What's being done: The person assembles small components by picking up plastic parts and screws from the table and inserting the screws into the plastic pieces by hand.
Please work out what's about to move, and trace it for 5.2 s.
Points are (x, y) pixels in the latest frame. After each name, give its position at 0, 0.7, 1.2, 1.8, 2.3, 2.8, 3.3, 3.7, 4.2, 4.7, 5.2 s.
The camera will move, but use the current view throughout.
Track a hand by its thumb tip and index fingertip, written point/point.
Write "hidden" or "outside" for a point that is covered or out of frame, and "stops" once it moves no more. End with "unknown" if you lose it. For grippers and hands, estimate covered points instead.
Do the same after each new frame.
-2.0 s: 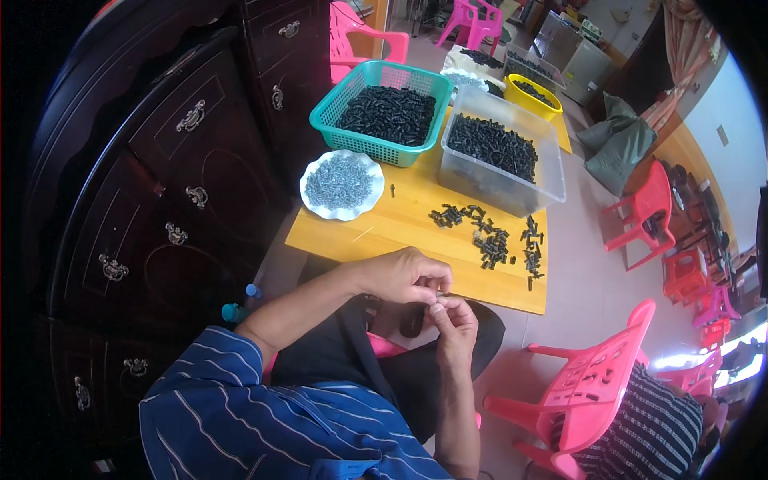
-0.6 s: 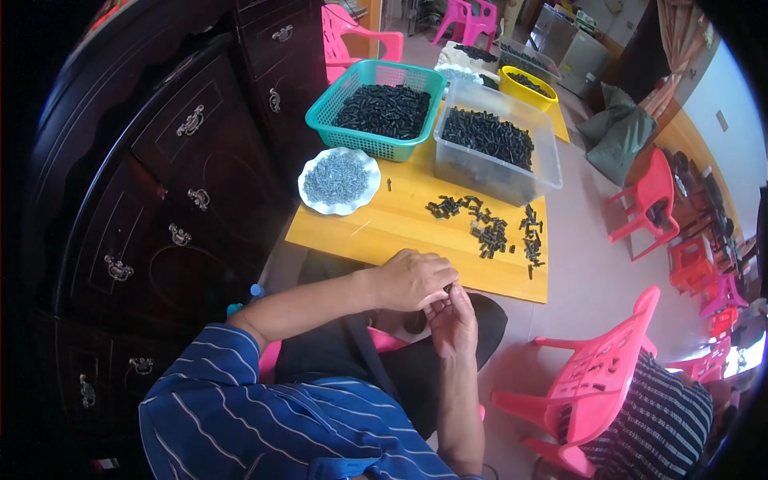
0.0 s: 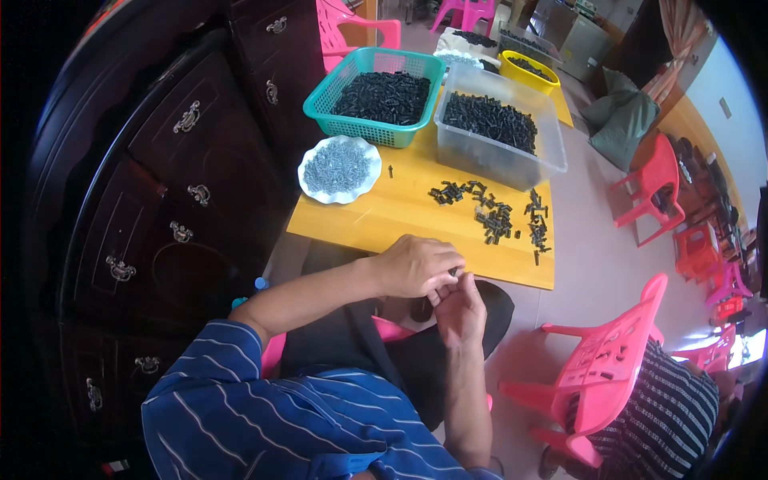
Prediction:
left hand: (450, 278)/(455, 264) (456, 276)/(458, 263) (443, 282)/(458, 266) (394, 139)/(400, 131) (454, 235)/(457, 225) (484, 245)/(488, 240) (468, 246)/(467, 240) (458, 253)/(465, 251) (458, 265)/(467, 264) (434, 205)/(436, 203) (442, 203)/(438, 202)
right hand: (473, 270)/(456, 261) (476, 273)/(455, 259) (462, 271)/(447, 260) (435, 276)/(426, 280) (437, 276)/(431, 279) (438, 275)/(433, 280) (439, 275)/(433, 278) (459, 269)/(452, 270) (470, 270)/(465, 263) (463, 271)/(460, 268) (461, 270)/(459, 267)

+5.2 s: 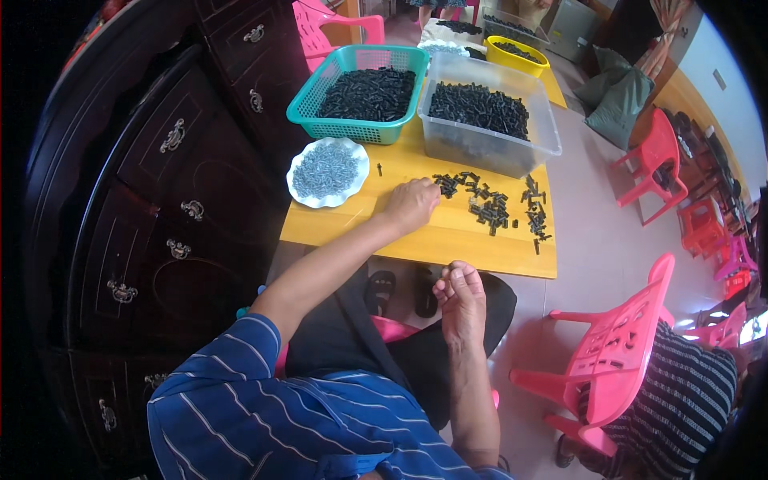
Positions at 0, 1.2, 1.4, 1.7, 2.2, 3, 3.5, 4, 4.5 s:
small black plastic sleeve: (451, 266) (444, 270) (445, 269) (446, 269) (441, 265) (433, 260) (427, 265) (437, 270) (431, 273)
small black plastic pin: hidden hidden (424, 190) hidden hidden (426, 256) hidden hidden hidden
left hand: (436, 196)/(431, 196) (435, 214)/(435, 209) (423, 194)/(425, 187) (432, 191)/(435, 186) (428, 205)/(430, 203) (424, 252)/(428, 250) (420, 257)/(422, 257) (428, 262)/(433, 259) (422, 265)/(428, 262)
right hand: (457, 266)/(455, 263) (449, 272)/(446, 265) (450, 270)/(449, 263) (451, 270)/(450, 264) (447, 266)/(444, 259) (444, 261)/(436, 260) (434, 266)/(429, 263) (445, 272)/(440, 264) (437, 272)/(432, 268)

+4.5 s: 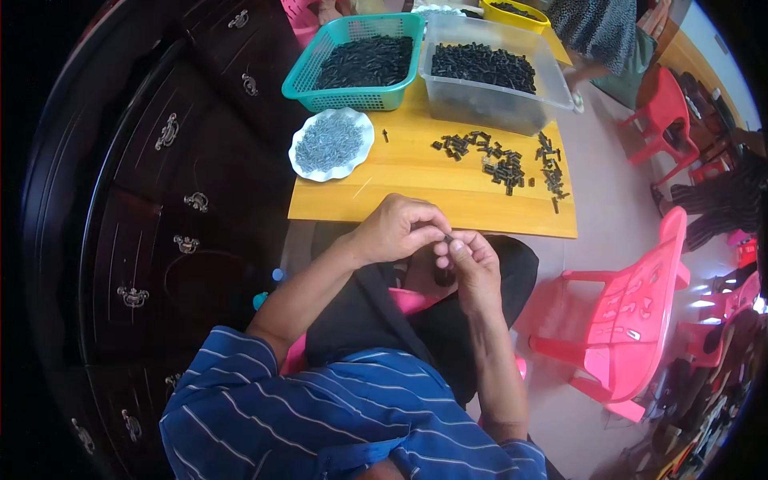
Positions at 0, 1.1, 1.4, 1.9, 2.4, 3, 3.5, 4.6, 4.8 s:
left hand: (438, 230)/(444, 227) (440, 229)/(447, 221) (439, 230)/(444, 226) (436, 231)/(441, 229) (446, 242)/(457, 217) (451, 246)/(449, 232) (451, 248)/(456, 231) (442, 163)/(447, 149) (447, 156)/(450, 146)
right hand: (455, 237)/(449, 233) (455, 236)/(447, 231) (451, 238)/(444, 233) (449, 238)/(444, 234) (457, 237)/(452, 239) (465, 237)/(452, 234) (458, 234)/(447, 231) (432, 250)/(430, 252) (433, 248)/(431, 250)

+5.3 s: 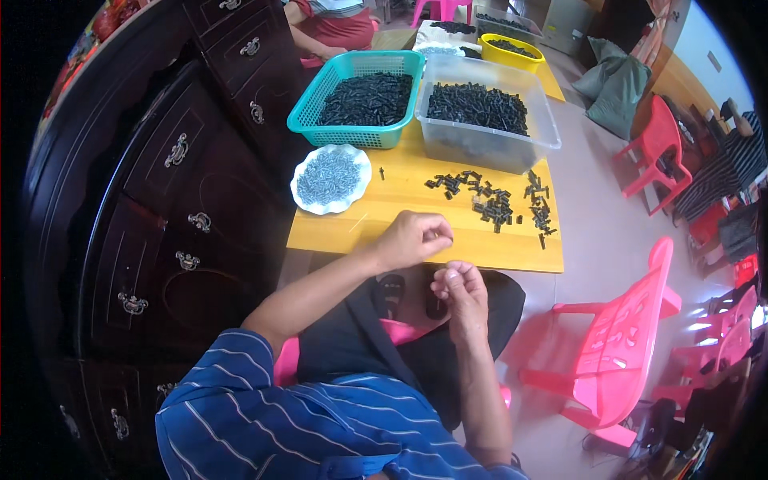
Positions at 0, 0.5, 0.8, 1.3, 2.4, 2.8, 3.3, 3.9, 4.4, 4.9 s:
small black plastic sleeve: hidden (463, 265) (460, 267) (455, 269) (440, 277) (447, 278) (442, 280) (441, 281) (452, 276) (463, 272)
left hand: (445, 237)/(445, 232) (463, 253)/(474, 242) (464, 209)/(474, 195) (463, 204)/(469, 195) (448, 221)/(450, 227) (452, 262)/(452, 260) (442, 270)/(447, 265) (441, 268)/(445, 265) (449, 266)/(445, 261) (449, 258)/(447, 256)
right hand: (450, 268)/(449, 264) (473, 263)/(468, 265) (469, 263)/(464, 266) (463, 264)/(460, 262) (449, 268)/(441, 270) (457, 267)/(447, 270) (451, 272)/(446, 277) (450, 270)/(449, 272) (450, 274)/(450, 273) (470, 265)/(470, 264)

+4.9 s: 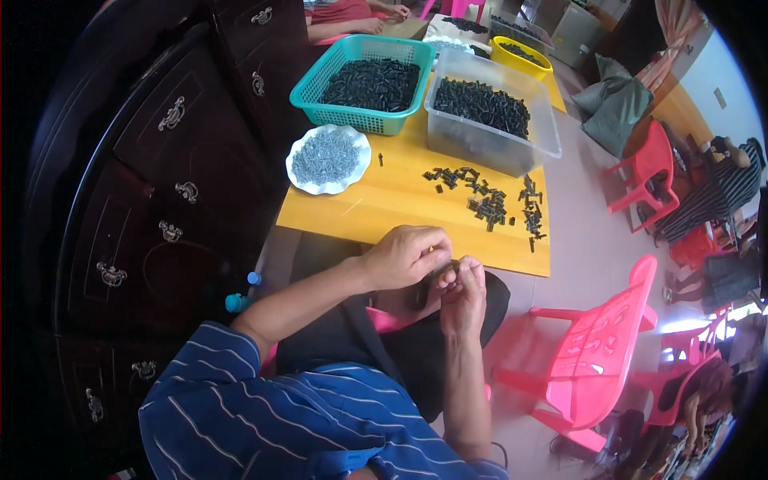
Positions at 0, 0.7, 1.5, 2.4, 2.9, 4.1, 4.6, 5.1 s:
left hand: (445, 252)/(443, 249) (453, 263)/(451, 260) (438, 245)/(438, 243) (444, 253)/(442, 250) (446, 264)/(453, 257) (441, 236)/(442, 235) (435, 186)/(438, 181) (453, 189)/(451, 186)
right hand: (463, 261)/(462, 260) (455, 263)/(453, 260) (425, 270)/(412, 278) (440, 263)/(431, 271) (457, 263)/(451, 258) stops

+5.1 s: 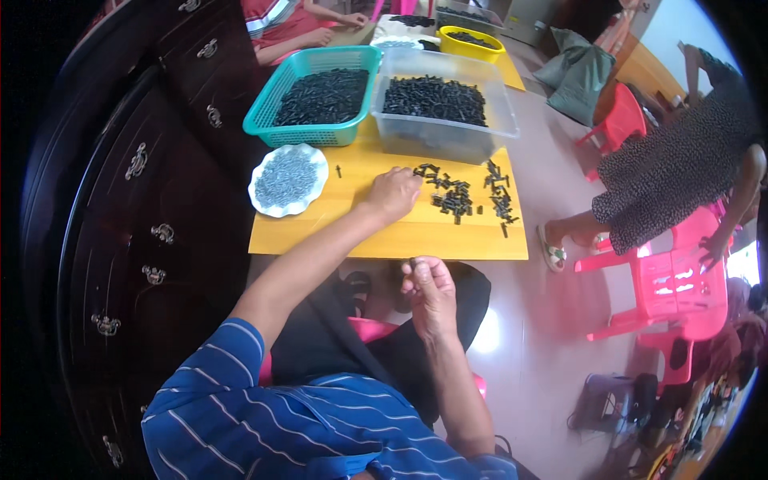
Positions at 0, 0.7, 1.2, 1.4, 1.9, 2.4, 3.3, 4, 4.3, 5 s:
left hand: (416, 188)/(415, 185) (398, 206)/(405, 204) (393, 240)/(399, 238) (389, 241)/(394, 238) (386, 235)/(389, 235) (391, 257)/(397, 254) (397, 254)/(403, 251) (399, 257)/(404, 255) (401, 257)/(403, 254) (400, 269)/(414, 238)
right hand: (420, 260)/(417, 258) (424, 258)/(419, 255) (426, 258)/(419, 257) (424, 258)/(418, 257) (422, 259)/(416, 258) (417, 262)/(411, 260) (417, 263)/(412, 263) (409, 272)/(413, 268) (410, 271)/(415, 267) (416, 265)/(417, 262)

